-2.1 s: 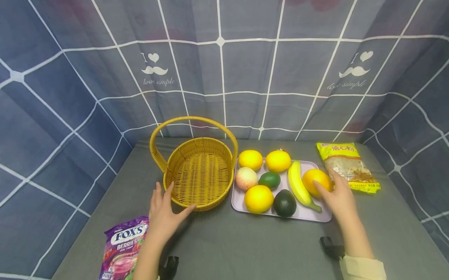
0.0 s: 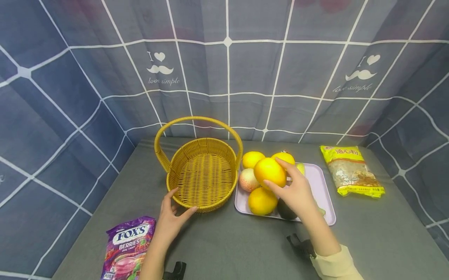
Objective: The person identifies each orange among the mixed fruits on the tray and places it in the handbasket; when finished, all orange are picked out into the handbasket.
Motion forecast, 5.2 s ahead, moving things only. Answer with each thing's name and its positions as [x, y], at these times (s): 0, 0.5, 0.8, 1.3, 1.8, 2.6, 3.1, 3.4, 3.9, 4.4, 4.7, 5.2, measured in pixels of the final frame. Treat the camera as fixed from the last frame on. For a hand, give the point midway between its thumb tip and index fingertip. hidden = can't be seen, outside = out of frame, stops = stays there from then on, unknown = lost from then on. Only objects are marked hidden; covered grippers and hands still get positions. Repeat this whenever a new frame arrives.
deep-colored orange: [270, 173] [232, 176] [215, 175] [202, 174] [197, 183] [197, 189] stops
right hand: [270, 171] [230, 175] [213, 172] [198, 170] [191, 179] [192, 175] [199, 166] [211, 154] [264, 127] [286, 138] [286, 147] [282, 156]

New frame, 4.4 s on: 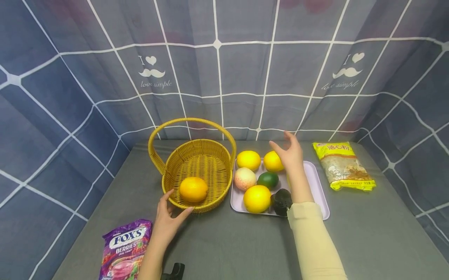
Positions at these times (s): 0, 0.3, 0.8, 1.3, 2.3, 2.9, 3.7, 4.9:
yellowish orange: [274, 161] [274, 161] [274, 162] [273, 161] [275, 155] [267, 146] [228, 168] [214, 182]
right hand: [278, 136] [279, 145] [275, 154] [273, 155] [276, 149] [267, 141] [226, 164] [210, 180]

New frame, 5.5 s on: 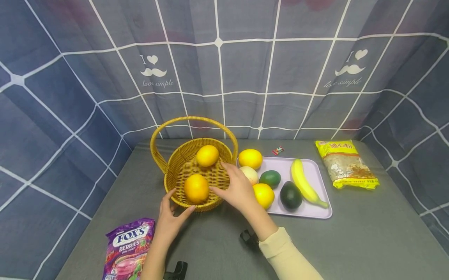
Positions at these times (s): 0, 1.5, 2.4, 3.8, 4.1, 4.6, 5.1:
yellowish orange: [262, 196] [259, 198] [260, 197] [230, 177] [223, 177] [217, 178] [215, 180]
right hand: [214, 176] [260, 193] [258, 195] [229, 176] [221, 175] [214, 176] [212, 178]

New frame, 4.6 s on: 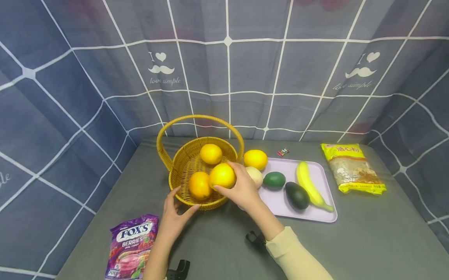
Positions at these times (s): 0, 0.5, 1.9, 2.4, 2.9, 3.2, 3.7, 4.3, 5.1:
yellowish orange: [255, 160] [255, 160] [255, 160] [255, 160] [255, 160] [255, 160] [255, 159] [255, 159] [264, 149]
right hand: [220, 176] [217, 177] [256, 144] [261, 145] [260, 148] [258, 150] [255, 153] [253, 155] [266, 143]

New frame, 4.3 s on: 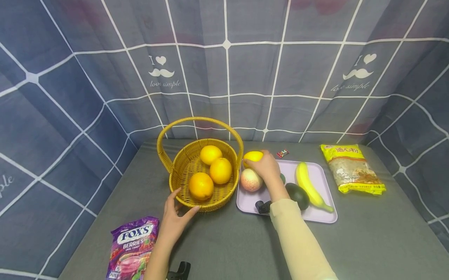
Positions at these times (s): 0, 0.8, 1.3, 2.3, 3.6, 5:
yellowish orange: [254, 160] [263, 150] [264, 147] [222, 181] [205, 191] [208, 192]
right hand: [253, 156] [265, 144] [267, 142] [218, 179] [210, 184] [234, 168]

